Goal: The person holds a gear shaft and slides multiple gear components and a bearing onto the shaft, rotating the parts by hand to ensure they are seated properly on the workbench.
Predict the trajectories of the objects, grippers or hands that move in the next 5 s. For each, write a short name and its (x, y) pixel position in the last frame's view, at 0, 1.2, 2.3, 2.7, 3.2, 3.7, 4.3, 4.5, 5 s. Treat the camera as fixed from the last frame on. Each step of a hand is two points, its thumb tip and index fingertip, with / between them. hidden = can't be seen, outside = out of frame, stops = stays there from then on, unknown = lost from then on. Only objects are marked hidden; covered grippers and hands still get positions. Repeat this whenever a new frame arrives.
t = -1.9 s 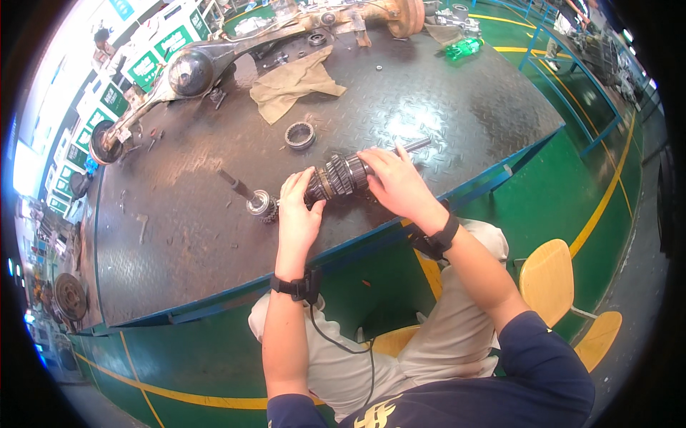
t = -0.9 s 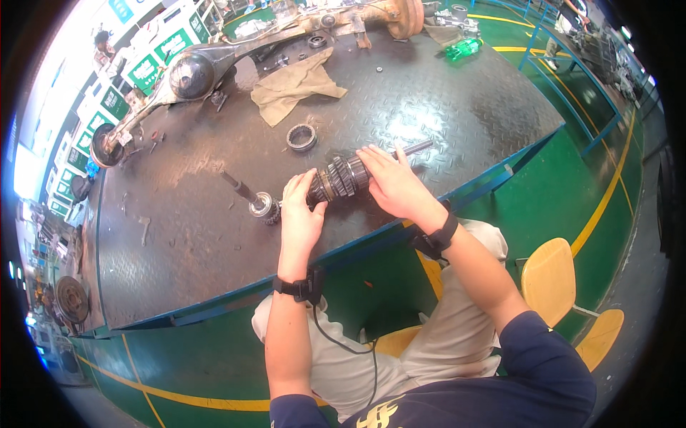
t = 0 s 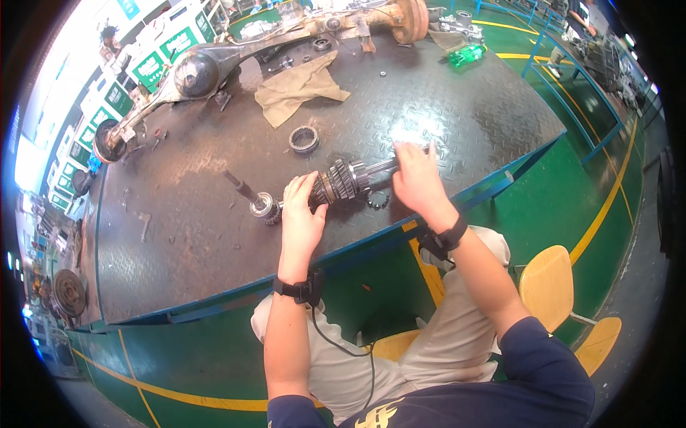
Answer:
dark steel bearing collar: (398, 159) hidden (419, 150) (369, 173) (393, 163) (402, 158) (385, 166) (410, 158) (370, 172)
right hand: (402, 171)/(396, 147) (402, 168)/(405, 142) (419, 156)/(418, 138) (379, 181)/(364, 159) (397, 171)/(389, 151) (403, 163)/(400, 145) (387, 172)/(380, 154) (413, 161)/(408, 144) (378, 178)/(370, 156)

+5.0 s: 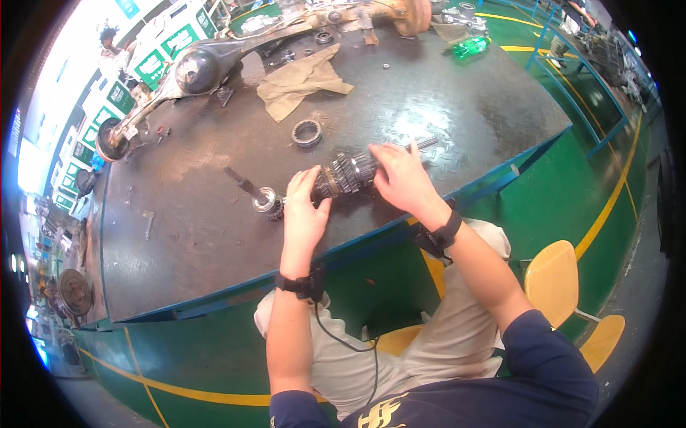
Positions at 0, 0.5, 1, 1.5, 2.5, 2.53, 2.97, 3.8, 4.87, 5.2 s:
dark steel bearing collar: (375, 164) (405, 151) (379, 162) (383, 158) (378, 161) (378, 162) (413, 146) (399, 144) (378, 160) (378, 166)
right hand: (383, 170)/(376, 148) (410, 161)/(400, 138) (398, 175)/(376, 149) (386, 168)/(380, 147) (384, 175)/(376, 151) (386, 174)/(378, 150) (411, 156)/(407, 135) (402, 154)/(404, 137) (386, 174)/(378, 143) (382, 179)/(371, 152)

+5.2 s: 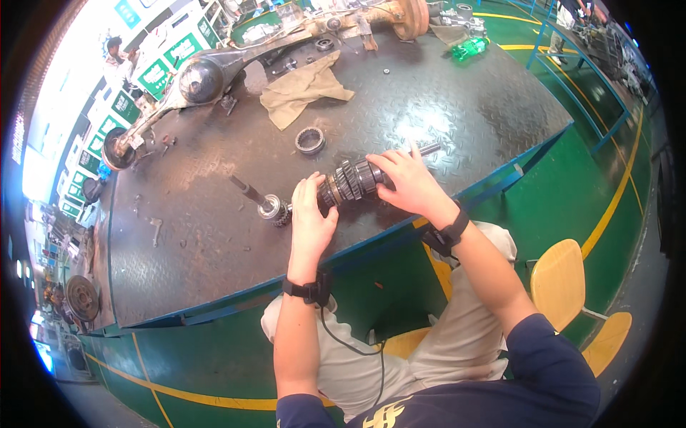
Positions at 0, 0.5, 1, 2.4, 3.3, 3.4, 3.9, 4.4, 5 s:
dark steel bearing collar: (378, 172) (422, 150) (396, 163) (375, 170) (394, 161) (407, 154) (378, 170) (387, 165) (378, 173)
left hand: (332, 207)/(321, 177) (335, 206)/(324, 176) (344, 204)/(335, 174) (331, 217)/(323, 179) (330, 218)/(326, 184) stops
right hand: (383, 185)/(372, 159) (425, 157)/(420, 140) (407, 168)/(391, 149) (391, 180)/(371, 159) (400, 172)/(391, 149) (414, 168)/(403, 145) (400, 179)/(379, 154) (394, 176)/(388, 156) (390, 184)/(380, 167)

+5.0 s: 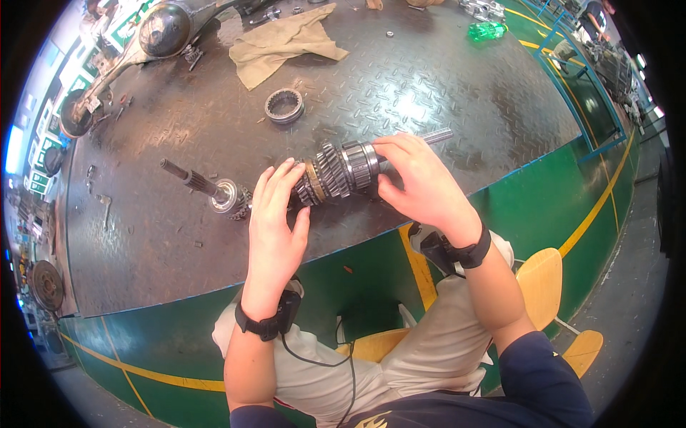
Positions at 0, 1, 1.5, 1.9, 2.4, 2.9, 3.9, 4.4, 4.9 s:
dark steel bearing collar: (372, 159) (370, 161) (402, 146) (369, 160) (409, 146) (389, 150) (404, 145) (392, 150) (371, 161)
right hand: (385, 176)/(376, 152) (388, 181)/(367, 143) (407, 160)/(399, 131) (387, 183)/(365, 141) (403, 168)/(390, 137) (397, 168)/(388, 136) (407, 161)/(396, 128) (398, 167)/(388, 133) (381, 174)/(369, 148)

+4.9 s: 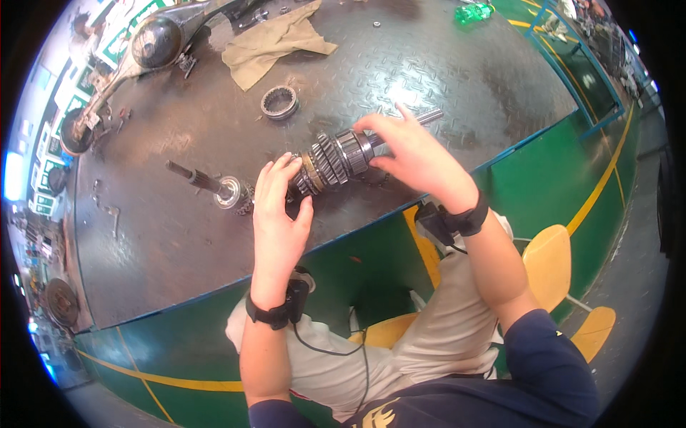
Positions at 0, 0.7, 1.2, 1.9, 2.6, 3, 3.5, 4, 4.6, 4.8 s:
long steel shaft with gears: (329, 160) (318, 163) (311, 165) (308, 164) (307, 165) (308, 166) (318, 161) (324, 162) (327, 161) (331, 160)
dark steel bearing collar: (366, 147) (369, 140) (340, 152) (335, 150) (337, 153) (338, 153) (360, 149) (366, 150) (366, 151) (375, 148)
left hand: (303, 200)/(297, 162) (295, 202)/(286, 161) (292, 200)/(281, 160) (287, 200)/(277, 160) (284, 196)/(278, 154) (286, 196)/(282, 155) (290, 197)/(286, 157) (294, 198)/(291, 157) (297, 195)/(295, 156) (301, 195)/(299, 155)
right hand: (376, 159)/(362, 134) (376, 150)/(370, 125) (350, 158)/(340, 142) (348, 158)/(343, 141) (347, 159)/(347, 147) (352, 158)/(350, 150) (369, 164)/(365, 147) (378, 168)/(367, 138) (374, 169)/(360, 134) (384, 165)/(369, 129)

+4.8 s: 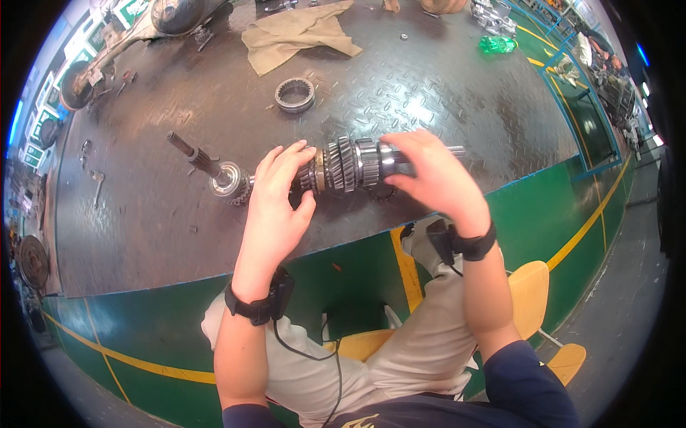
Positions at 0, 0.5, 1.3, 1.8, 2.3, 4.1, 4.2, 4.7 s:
left hand: (304, 195)/(310, 153) (305, 193)/(310, 151) (304, 193)/(309, 153) (302, 195)/(308, 155) (304, 194)/(310, 154) (301, 200)/(306, 154) (300, 201)/(306, 153) (285, 196)/(281, 152)

